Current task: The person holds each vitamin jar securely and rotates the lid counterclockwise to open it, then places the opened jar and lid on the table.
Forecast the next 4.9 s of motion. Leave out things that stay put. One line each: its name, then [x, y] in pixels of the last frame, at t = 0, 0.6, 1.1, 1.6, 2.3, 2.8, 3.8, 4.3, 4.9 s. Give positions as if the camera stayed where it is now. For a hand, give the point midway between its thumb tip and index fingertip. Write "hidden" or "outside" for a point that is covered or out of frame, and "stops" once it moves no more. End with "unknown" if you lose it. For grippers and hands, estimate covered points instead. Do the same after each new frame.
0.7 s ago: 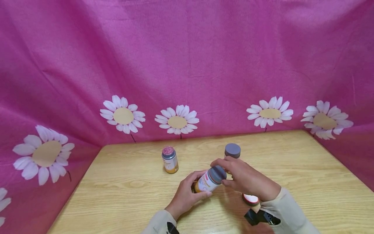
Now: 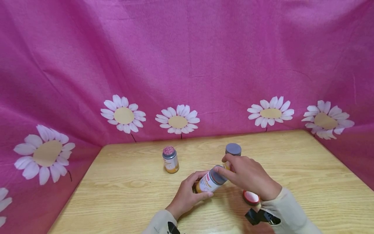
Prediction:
right hand: [218, 165] [219, 170] [219, 172] [220, 173] [221, 170] [221, 171] [222, 174] [220, 170] [223, 172]

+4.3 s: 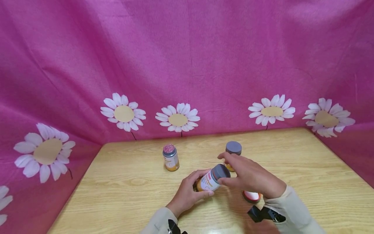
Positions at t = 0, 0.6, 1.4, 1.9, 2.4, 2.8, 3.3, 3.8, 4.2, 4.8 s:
right hand: [219, 168] [222, 170] [221, 170] [222, 172] [220, 174] [220, 176] [216, 162] [218, 168] [217, 169] [216, 170]

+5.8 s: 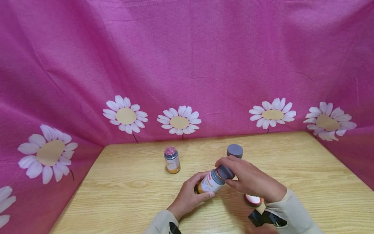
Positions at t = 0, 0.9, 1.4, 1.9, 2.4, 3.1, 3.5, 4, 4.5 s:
vitamin jar with white and yellow label: [210, 183] [204, 166] [201, 160] stops
gray lid with orange interior: [226, 172] [229, 173] [224, 183] [220, 190] [223, 194] [223, 198] stops
left hand: [214, 179] [206, 164] [203, 158] [202, 159] [202, 159] [203, 159] [202, 157] [202, 159] [198, 165]
right hand: [222, 172] [227, 172] [223, 182] [220, 187] [222, 193] [223, 196] stops

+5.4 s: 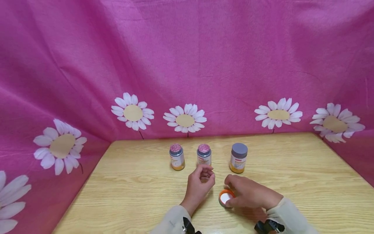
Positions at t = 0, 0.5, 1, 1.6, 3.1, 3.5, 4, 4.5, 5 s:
vitamin jar with white and yellow label: [238, 162] [238, 162] [238, 162] [237, 163] [229, 169] [223, 173] [213, 180] [210, 182] [211, 183]
gray screw lid: [240, 150] [240, 150] [240, 150] [239, 150] [236, 159] [231, 163] [223, 170] [222, 173] [222, 175]
left hand: [215, 170] [226, 166] [232, 160] [234, 158] [232, 164] [228, 168] [217, 175] [216, 178] [217, 179]
right hand: [226, 191] [240, 172] [244, 156] [240, 148] [237, 158] [233, 162] [223, 166] [223, 169] [221, 170]

